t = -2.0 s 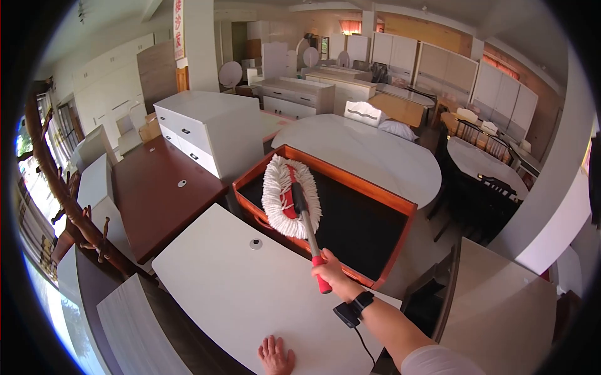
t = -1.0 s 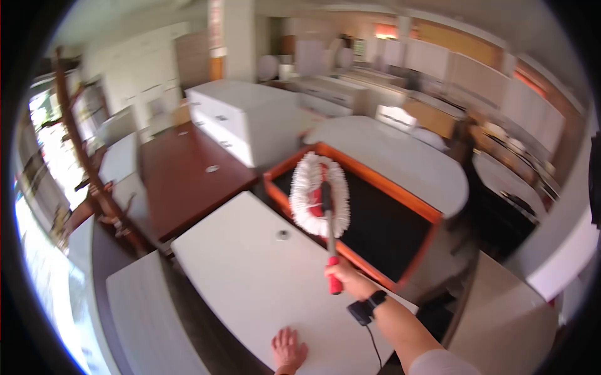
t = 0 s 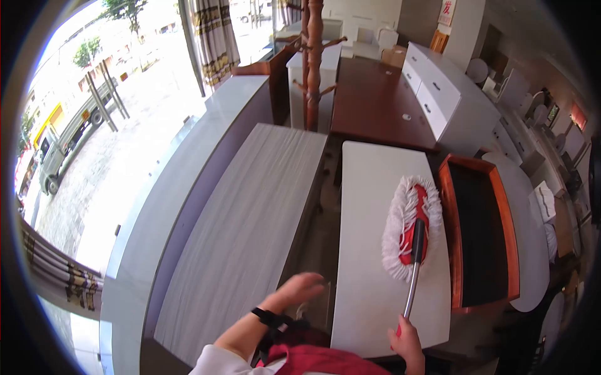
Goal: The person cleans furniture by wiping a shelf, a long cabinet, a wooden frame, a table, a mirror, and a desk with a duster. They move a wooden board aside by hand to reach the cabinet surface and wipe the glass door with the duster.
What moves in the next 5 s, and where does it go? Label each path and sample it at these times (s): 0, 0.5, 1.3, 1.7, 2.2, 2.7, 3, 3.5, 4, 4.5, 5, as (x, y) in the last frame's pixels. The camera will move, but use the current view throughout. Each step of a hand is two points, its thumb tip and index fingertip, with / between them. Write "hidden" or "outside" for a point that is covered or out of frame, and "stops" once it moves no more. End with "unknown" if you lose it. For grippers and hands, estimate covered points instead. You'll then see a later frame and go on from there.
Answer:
grey wood-grain table: (246, 230) (246, 230) (248, 262) (256, 261) (255, 266) (268, 259) (267, 259) (256, 261) (248, 242) (254, 224) (248, 213)
left hand: (321, 288)/(320, 278) (186, 346)/(181, 341) (168, 330)/(157, 325) (174, 338)/(157, 324) (167, 329)/(162, 328) (166, 320)/(166, 327) (162, 320)/(162, 326) (154, 317)/(158, 323) (157, 313)/(161, 320) (166, 292)/(167, 299) (158, 285)/(161, 295)
right hand: (390, 331)/(399, 319) (331, 362)/(329, 349) (267, 318)/(279, 308) (215, 295)/(219, 278) (201, 240)/(207, 235) (199, 224)/(210, 220) (201, 226)/(209, 222) (197, 225)/(205, 224) (293, 260)/(302, 269) (283, 236)/(288, 239) (267, 224)/(277, 228)

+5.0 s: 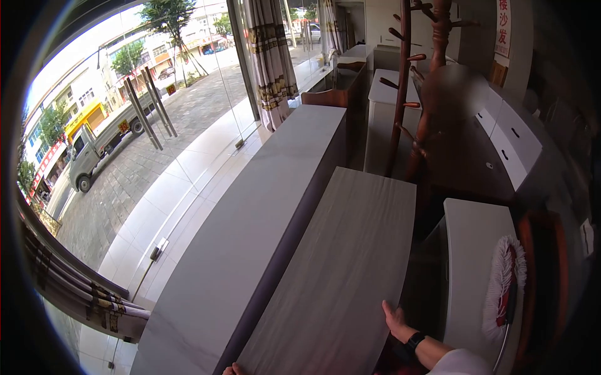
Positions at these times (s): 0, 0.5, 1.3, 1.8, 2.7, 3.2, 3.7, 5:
grey wood-grain table: (343, 277) (319, 280) (305, 231) stops
white desk with cable hole: (477, 286) (477, 286) (477, 286) (477, 286) (472, 289) (466, 287) (457, 310) (461, 297)
left hand: (234, 364)/(235, 371) (234, 362)/(231, 367) outside outside (453, 311)/(437, 308) (450, 311)/(434, 308) (455, 309)/(438, 306) (449, 317)/(440, 323)
right hand: (384, 301)/(387, 301) (377, 297)/(382, 307) (497, 371)/(508, 361) (491, 374)/(503, 362) (510, 373)/outside (497, 374)/outside outside outside

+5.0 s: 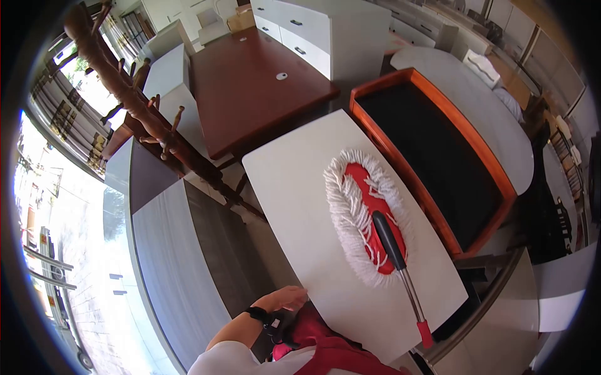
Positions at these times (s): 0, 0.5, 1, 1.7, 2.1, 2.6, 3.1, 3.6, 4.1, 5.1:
red and white mop duster: (383, 232) (383, 235) (366, 200) (254, 109) (212, 141) (277, 107) (272, 88) (268, 59) (257, 46) (202, 57)
left hand: (306, 291)/(306, 295) (253, 279)/(259, 281) (232, 233)/(238, 239) (213, 193)/(219, 200) (224, 184)/(230, 191) (281, 164)/(288, 175) (259, 133)/(262, 141) (261, 82)/(262, 87) (256, 57)/(257, 62) (219, 52)/(219, 53)
right hand: (430, 338)/(431, 336) (411, 345)/(432, 321) (386, 317)/(398, 301) (275, 174)/(275, 164) (265, 188)/(264, 183) (282, 182)/(288, 171) (287, 139)/(291, 140) (298, 124)/(304, 123) (277, 95)/(283, 92) (278, 94)/(284, 93)

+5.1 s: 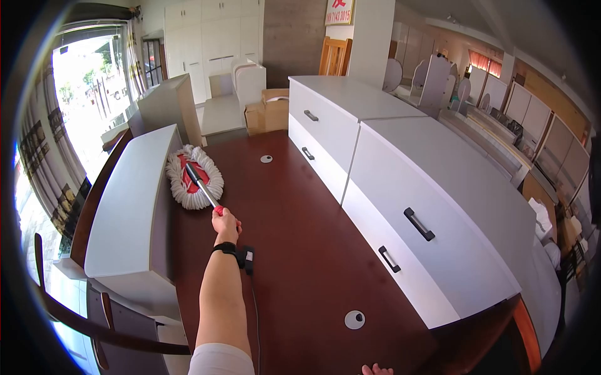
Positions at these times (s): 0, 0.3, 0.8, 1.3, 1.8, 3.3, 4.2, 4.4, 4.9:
red and white mop duster: (194, 178) (250, 160) (297, 182) (368, 309) outside (237, 173) (190, 286) (228, 372) outside
left hand: (226, 209)/(226, 208) (254, 203)/(256, 202) (326, 246)/(326, 243) outside outside (241, 230)/(241, 239) (262, 359)/(266, 364) outside unknown
right hand: outside/(366, 366) outside/(365, 366) outside/(366, 366) outside outside outside/(332, 372) outside/(326, 371) outside unknown

